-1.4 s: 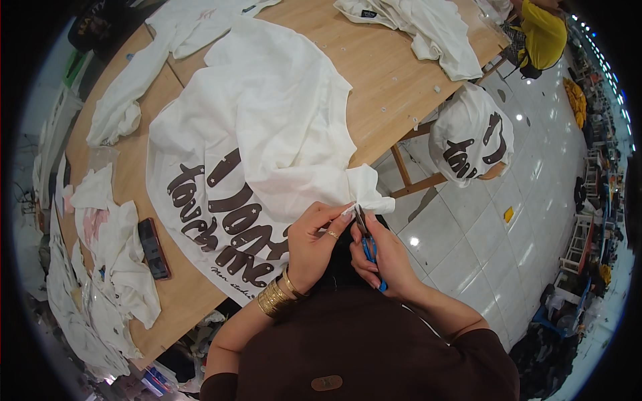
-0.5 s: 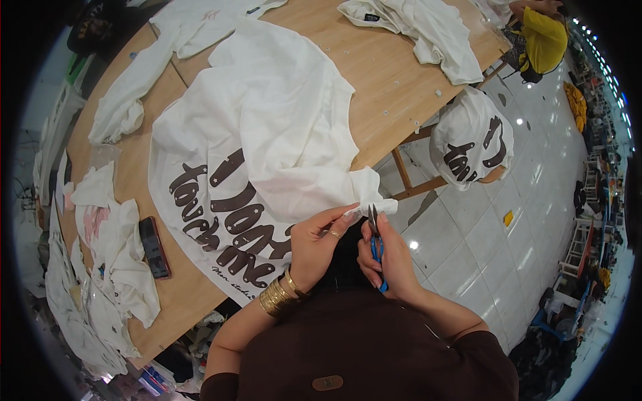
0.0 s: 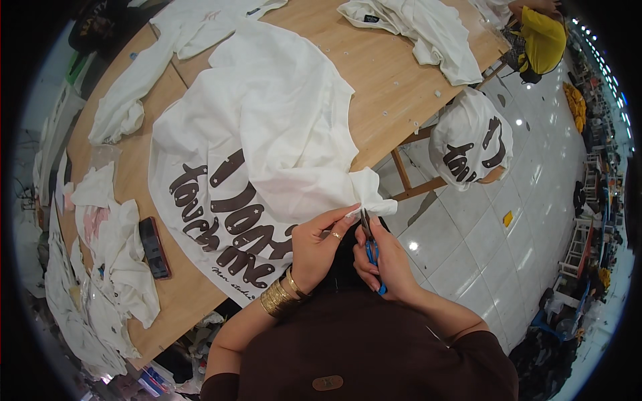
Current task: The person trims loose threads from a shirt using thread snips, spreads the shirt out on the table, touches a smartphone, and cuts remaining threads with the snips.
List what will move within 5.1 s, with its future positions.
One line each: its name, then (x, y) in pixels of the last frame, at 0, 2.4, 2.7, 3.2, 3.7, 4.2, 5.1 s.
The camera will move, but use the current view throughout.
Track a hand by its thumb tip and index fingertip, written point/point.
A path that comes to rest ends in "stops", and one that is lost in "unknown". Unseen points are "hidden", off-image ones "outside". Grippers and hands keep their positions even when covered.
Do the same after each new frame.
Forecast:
white shirt with dark "Don't touch me" lettering: (259, 155) (229, 115) stops
left hand: (349, 218)/(354, 206) (173, 228)/(154, 224) (168, 240)/(147, 237) (167, 231)/(144, 240) (168, 236)/(142, 242) stops

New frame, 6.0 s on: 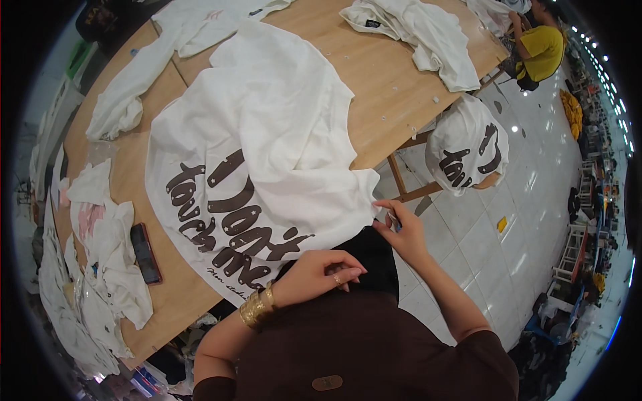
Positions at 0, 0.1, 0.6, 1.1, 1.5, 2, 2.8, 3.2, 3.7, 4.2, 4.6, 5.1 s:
white shirt with dark "Don't touch me" lettering: (256, 156) (255, 156) (254, 154) (246, 141) (252, 148) stops
blue thread snips: (391, 220) (394, 215) (382, 200) (354, 152) (378, 210) (347, 246) (336, 250) (337, 251) (327, 238) (329, 234) (326, 241) (327, 241)
left hand: (355, 271)/(360, 264) (367, 259)/(375, 259) (326, 200)/(331, 200) (266, 213)/(269, 203) (319, 221)/(318, 216) (315, 226)/(316, 221) (309, 234)/(306, 220) (309, 236)/(307, 223) (309, 235)/(308, 223) (306, 237)/(302, 225) stops
right hand: (377, 221)/(379, 207) (374, 216)/(377, 206) (365, 195)/(370, 184) (328, 149)/(317, 133) (361, 211)/(352, 203) (346, 226)/(330, 248) (332, 230)/(325, 257) (331, 232)/(329, 258) (328, 233)/(333, 253) (331, 231)/(336, 254) (328, 234)/(332, 260) (327, 235)/(331, 259)

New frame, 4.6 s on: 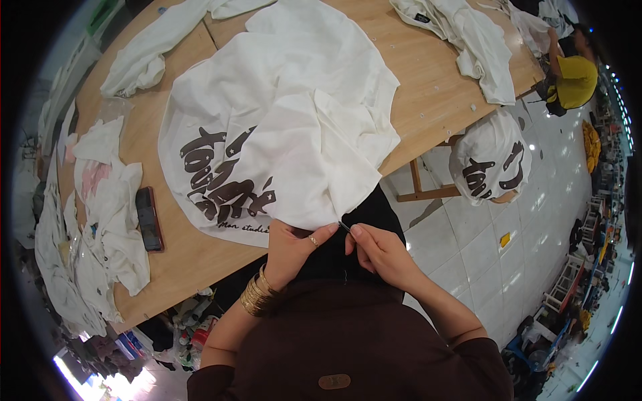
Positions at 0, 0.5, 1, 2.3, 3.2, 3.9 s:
blue thread snips: (351, 233) (352, 233) (353, 234) (386, 195) (361, 245) (364, 246)
right hand: (355, 226)/(354, 253) (354, 227)/(352, 252) (358, 229)/(356, 254) (365, 193)/(375, 200) (362, 222)/(349, 249) (362, 224)/(355, 254)

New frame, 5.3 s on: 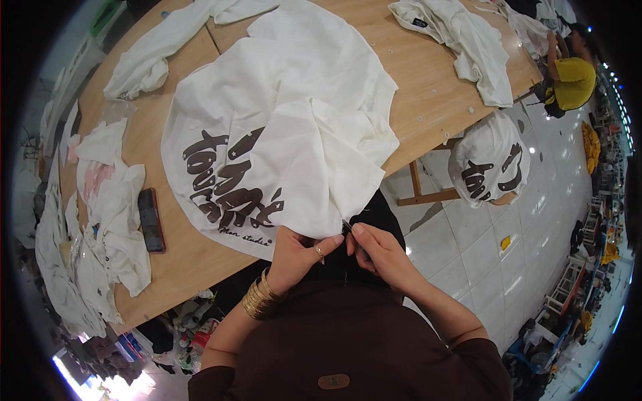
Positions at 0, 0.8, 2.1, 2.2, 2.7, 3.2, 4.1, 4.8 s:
white shirt with dark "Don't touch me" lettering: (281, 126) (276, 126) (279, 127) (278, 126) (285, 125) (296, 122) (307, 120) (307, 117)
blue thread snips: (359, 244) (352, 152) (385, 138) (405, 142) (407, 200) (392, 221) (402, 193) (404, 223)
left hand: (339, 235)/(334, 234) (344, 218)/(351, 216) (318, 221)/(300, 194) (302, 213)/(285, 189) (312, 249)/(307, 241) (387, 180)/(367, 174) (358, 173)/(355, 174) (360, 198)/(363, 179)
right hand: (358, 225)/(353, 251) (338, 155)/(348, 139) (369, 141)/(376, 140) (381, 140)/(382, 140) (383, 199)/(395, 202) (377, 218)/(388, 211) (384, 199)/(398, 182) (377, 203)/(386, 196)

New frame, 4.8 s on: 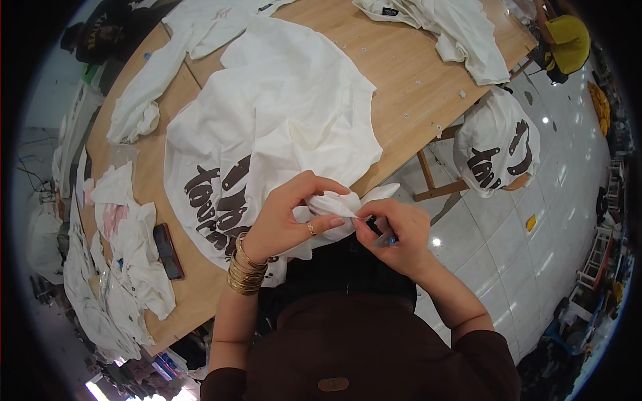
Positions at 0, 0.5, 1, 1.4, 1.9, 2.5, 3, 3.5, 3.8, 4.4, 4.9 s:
blue thread snips: (387, 238) (391, 229) (388, 204) (382, 206) (383, 206) (382, 206) (381, 205) (386, 200) (402, 193) (380, 212) (377, 215)
left hand: (338, 218)/(340, 198) (340, 210)/(341, 203) (337, 197)/(339, 202) (337, 195)/(339, 202) (336, 196)/(340, 202) (335, 196)/(341, 198) (337, 196)/(342, 200) (338, 195)/(342, 199) (345, 201)/(343, 197) (333, 178)/(336, 188) (334, 177)/(336, 187)
right hand: (357, 220)/(363, 213) (363, 215)/(369, 206) (368, 210)/(380, 193) (368, 212)/(378, 197) (369, 211)/(381, 198) (366, 209)/(378, 196) (362, 208)/(376, 196) (366, 202)/(378, 193) (369, 204)/(370, 200) (363, 220)/(377, 201) (364, 221)/(374, 207)

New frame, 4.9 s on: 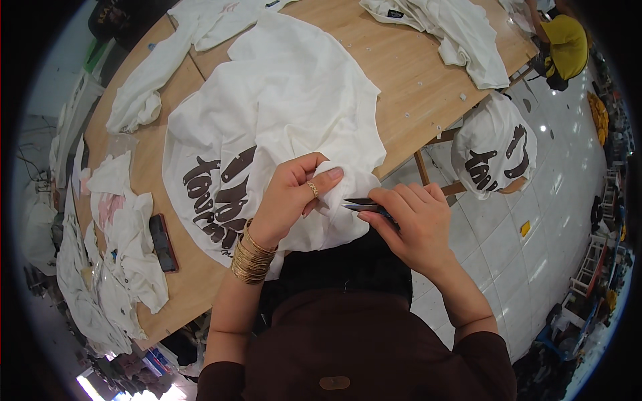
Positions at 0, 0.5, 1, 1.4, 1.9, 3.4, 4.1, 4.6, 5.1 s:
blue thread snips: (378, 208) (378, 208) (375, 207) (384, 195) (382, 196) (426, 194) (386, 208) (393, 207) (414, 191)
left hand: (337, 169)/(338, 179) (338, 171)/(338, 179) (337, 168)/(340, 176) (338, 171)/(340, 179) (340, 173)/(340, 180) (341, 174)/(337, 183) (346, 173)/(341, 176) (344, 169)/(341, 174) (349, 167)/(347, 168)
right hand: (365, 214)/(376, 199) (369, 213)/(378, 201) (361, 214)/(373, 200) (373, 200)/(385, 189) (371, 200)/(382, 189) (385, 194)/(401, 180) (358, 195)/(367, 188) (364, 196)/(364, 197) (377, 191)/(384, 190)

